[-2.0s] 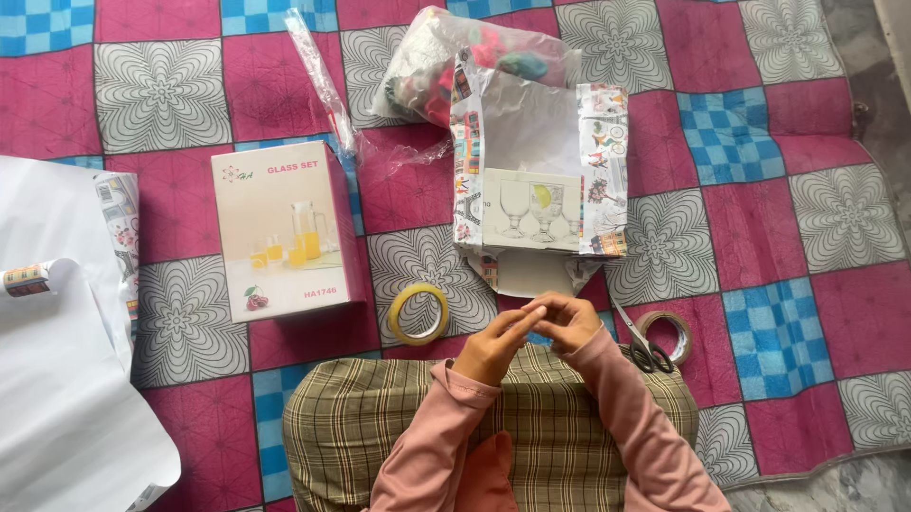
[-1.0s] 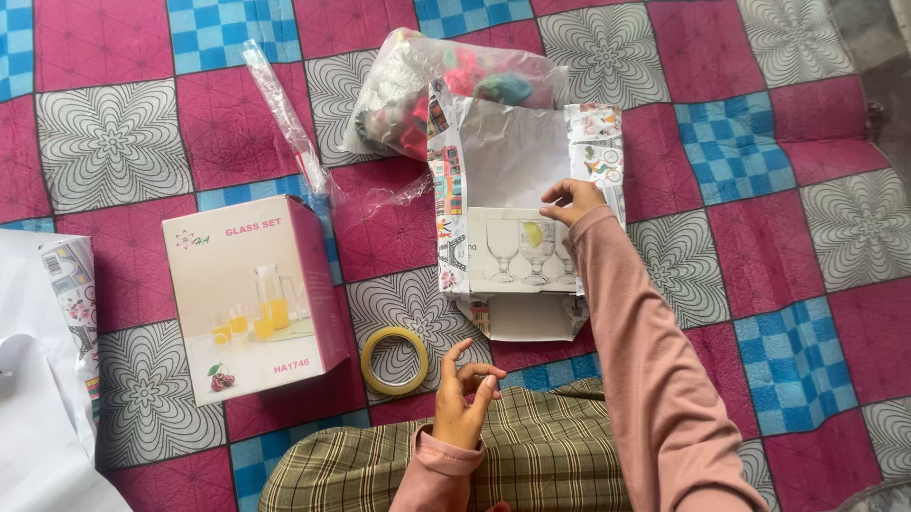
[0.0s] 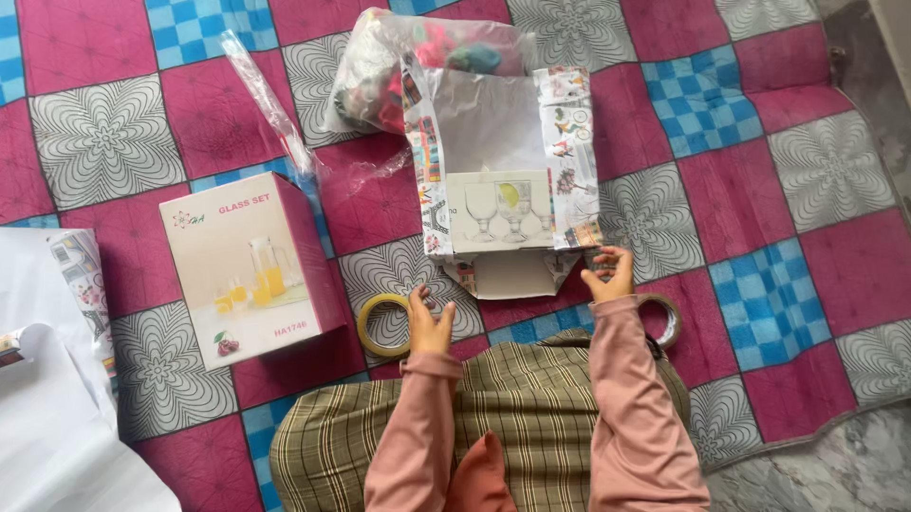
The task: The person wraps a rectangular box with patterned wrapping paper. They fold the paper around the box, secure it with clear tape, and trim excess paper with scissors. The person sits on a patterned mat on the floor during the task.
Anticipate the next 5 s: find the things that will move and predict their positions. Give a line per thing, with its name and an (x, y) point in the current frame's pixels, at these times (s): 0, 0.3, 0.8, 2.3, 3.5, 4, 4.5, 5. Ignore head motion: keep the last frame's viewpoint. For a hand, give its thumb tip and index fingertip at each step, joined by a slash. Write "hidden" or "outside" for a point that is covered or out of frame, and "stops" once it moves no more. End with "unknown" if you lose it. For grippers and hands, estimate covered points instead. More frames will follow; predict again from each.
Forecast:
patterned wrapping paper sheet: (497, 149) (513, 158) (506, 158) (508, 167) stops
left hand: (452, 304)/(425, 285) (465, 303)/(473, 279) (464, 283)/(466, 277) (478, 266)/(482, 264) (493, 265)/(489, 265) (493, 261)/(488, 261) (492, 262)/(486, 262) (483, 281)/(495, 266)
right hand: (581, 274)/(600, 250) (572, 315)/(561, 272) (568, 293)/(567, 286) (569, 268)/(570, 265) (563, 270)/(571, 265) (559, 261)/(570, 258) stops

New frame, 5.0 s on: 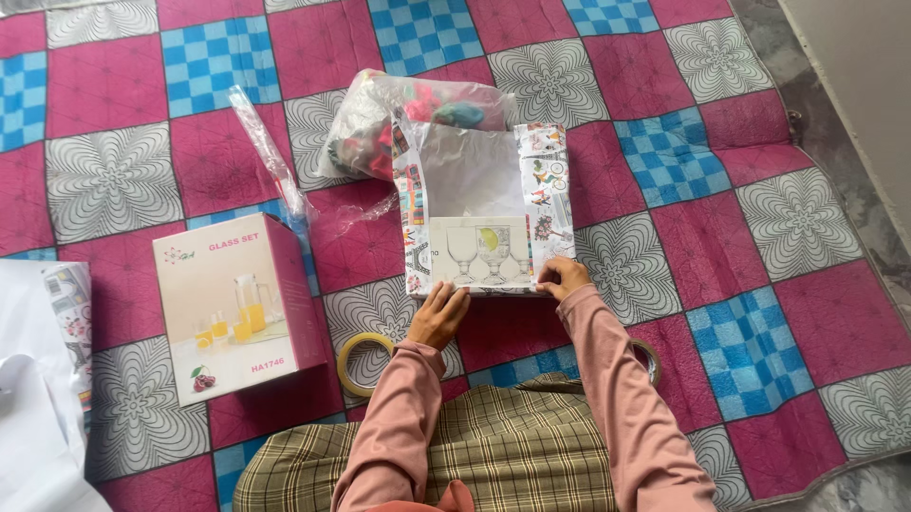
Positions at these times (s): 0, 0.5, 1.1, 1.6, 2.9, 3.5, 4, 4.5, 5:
patterned wrapping paper sheet: (480, 196) (483, 195) (469, 191) (475, 192) (478, 194) (477, 193) (468, 179) (476, 185) (476, 191)
left hand: (457, 305)/(468, 289) (466, 310)/(480, 286) (473, 311)/(490, 280) (466, 313)/(471, 278) (469, 308)/(471, 279) (468, 311)/(473, 279) (478, 303)/(483, 271) (472, 298)/(486, 269) (488, 311)/(510, 283)
right hand: (539, 287)/(545, 278) (538, 288)/(545, 275) (514, 206)/(515, 192) (502, 201)/(506, 199) (487, 287)/(489, 272) (490, 237)/(509, 195) (465, 202)/(473, 200) (538, 294)/(540, 281) (527, 293)/(530, 280)

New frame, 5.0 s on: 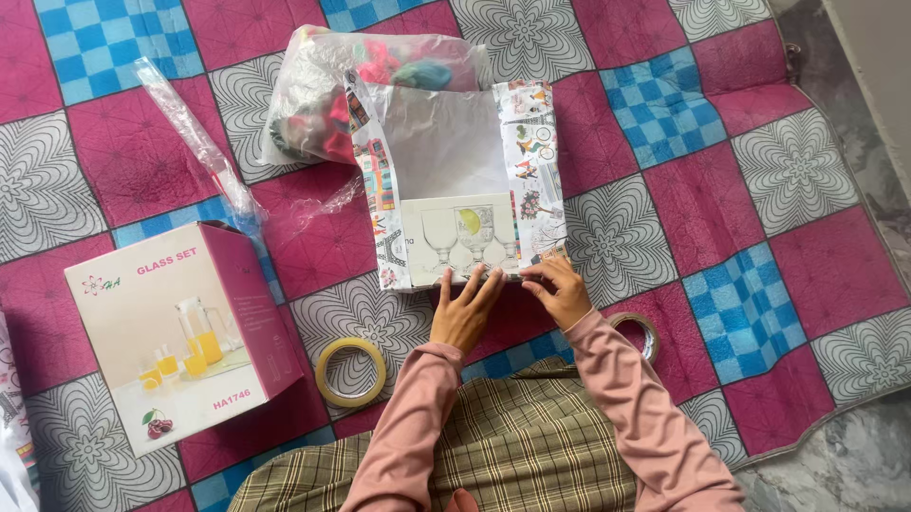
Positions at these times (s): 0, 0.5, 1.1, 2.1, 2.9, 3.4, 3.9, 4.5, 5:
white box with goblet picture: (460, 238) (458, 239) (459, 238) (458, 242) (459, 247) (458, 285) (450, 329) (443, 333) (447, 361)
patterned wrapping paper sheet: (455, 174) (452, 176) (453, 176) (452, 183) (456, 187) (455, 218) (467, 257) (473, 251) (486, 278)
left hand: (480, 304)/(502, 273) (487, 303)/(504, 270) (488, 301)/(503, 268) (485, 305)/(501, 271) (382, 226)/(359, 189) (383, 255)/(371, 211) (418, 290)/(358, 235) (425, 297)/(363, 240) (411, 305)/(371, 264)
right hand: (523, 285)/(525, 271) (523, 279)/(520, 274) (513, 280)/(516, 266) (515, 259)/(559, 184) (544, 202)/(559, 161) (549, 238)/(555, 200) (444, 245)/(423, 241) (417, 277)/(396, 250) (378, 195)/(383, 195)

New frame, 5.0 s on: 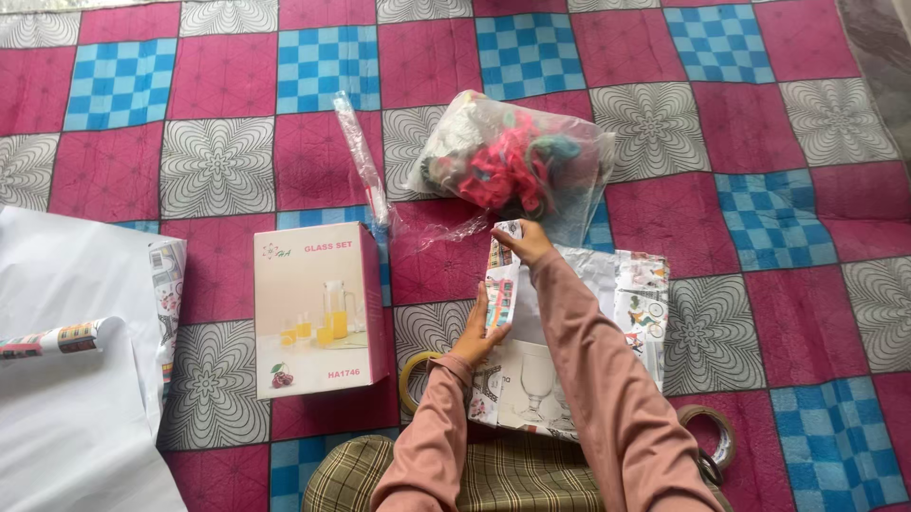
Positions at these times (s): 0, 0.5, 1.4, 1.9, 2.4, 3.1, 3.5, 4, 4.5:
white box with goblet picture: (530, 387) (540, 381) (550, 386) (551, 383) (555, 386) (547, 388) (551, 392) (556, 391) (541, 387)
patterned wrapping paper sheet: (581, 320) (574, 315) (570, 326) (571, 324) (573, 326) (563, 329) (569, 332) (569, 329) (576, 313)
left hand: (507, 327)/(479, 282) (506, 323)/(491, 285) (497, 315)/(494, 284) (501, 318)/(503, 292) (504, 323)/(492, 276) (497, 326)/(481, 280) (488, 297)/(472, 274) (479, 295)/(478, 286) (497, 299)/(498, 287)
right hand: (500, 226)/(501, 227) (523, 216)/(527, 214) (656, 344)/(667, 307) (643, 343)/(650, 311) (636, 347)/(674, 307) (629, 348)/(652, 311) (657, 342)/(679, 308) (618, 319)/(641, 285) (504, 286)/(506, 277)

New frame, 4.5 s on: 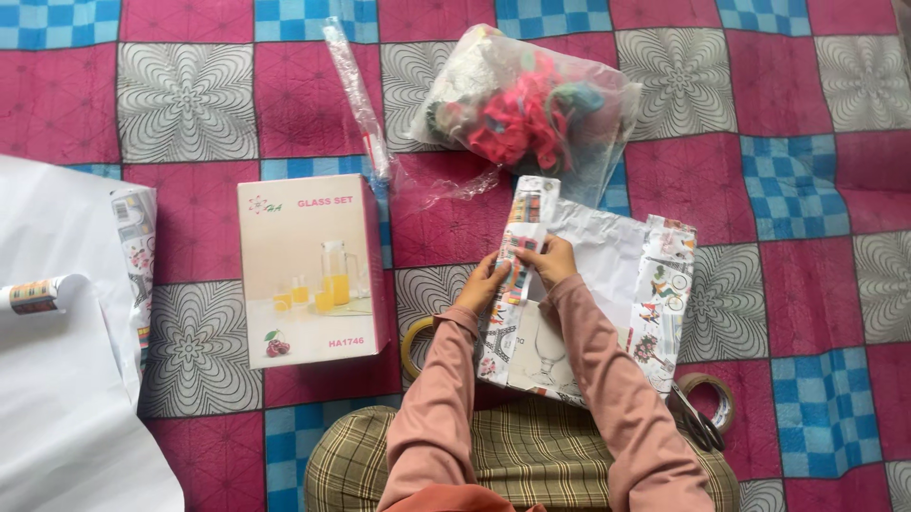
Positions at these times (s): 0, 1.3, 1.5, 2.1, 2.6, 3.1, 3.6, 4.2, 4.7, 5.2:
white box with goblet picture: (547, 356) (565, 362) (561, 358) (560, 352) (543, 360) (539, 361) (562, 355) (559, 359) (544, 357) (554, 356)
patterned wrapping paper sheet: (591, 284) (595, 275) (592, 273) (602, 276) (596, 291) (590, 300) (597, 298) (597, 303) (574, 301) (581, 298)
left hand: (508, 264)/(508, 251) (513, 298)/(510, 277) (512, 295)/(514, 278) (517, 298)/(516, 284) (520, 301)/(521, 295) (523, 323)/(515, 297) (548, 333)/(552, 309) (547, 306)/(553, 299) (540, 304)/(533, 260) (521, 254)/(502, 225)
right hand: (518, 251)/(520, 242) (544, 289)/(515, 270) (536, 294)/(522, 273) (548, 285)/(543, 280) (538, 312)/(541, 301) (536, 333)/(556, 308) (662, 310)/(661, 293) (634, 335)/(642, 308) (635, 312)/(663, 293) (597, 301)/(668, 256)

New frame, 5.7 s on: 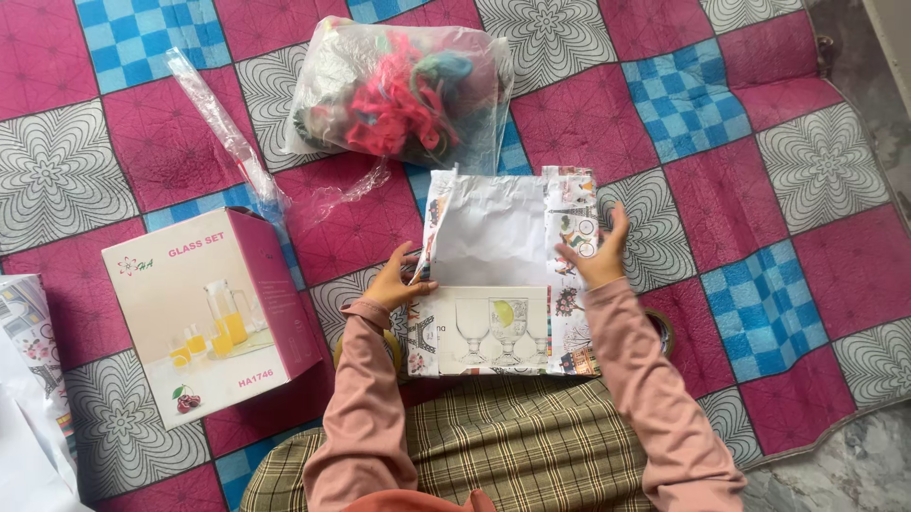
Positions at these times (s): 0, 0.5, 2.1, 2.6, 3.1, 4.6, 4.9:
white box with goblet picture: (492, 330) (491, 330) (571, 266) (602, 265) (585, 251) (586, 267) (585, 266)
patterned wrapping paper sheet: (503, 265) (500, 265) (510, 241) (533, 251) (517, 237) (508, 236) (509, 235)
black-handled scissors: hidden hidden (662, 311) (640, 326) (613, 285) hidden hidden
left hand: (436, 286)/(409, 238) (442, 264)/(393, 216) (570, 344)/(561, 318) (542, 352)/(547, 310) (544, 325)/(543, 314) (534, 325)/(535, 326) (530, 323)/(534, 326)
right hand: (557, 248)/(621, 201) (565, 255)/(610, 213) (641, 321)/(642, 303) (657, 349)/(640, 314) (669, 278)/(626, 266) (554, 261)/(551, 264) (558, 260)/(547, 268)

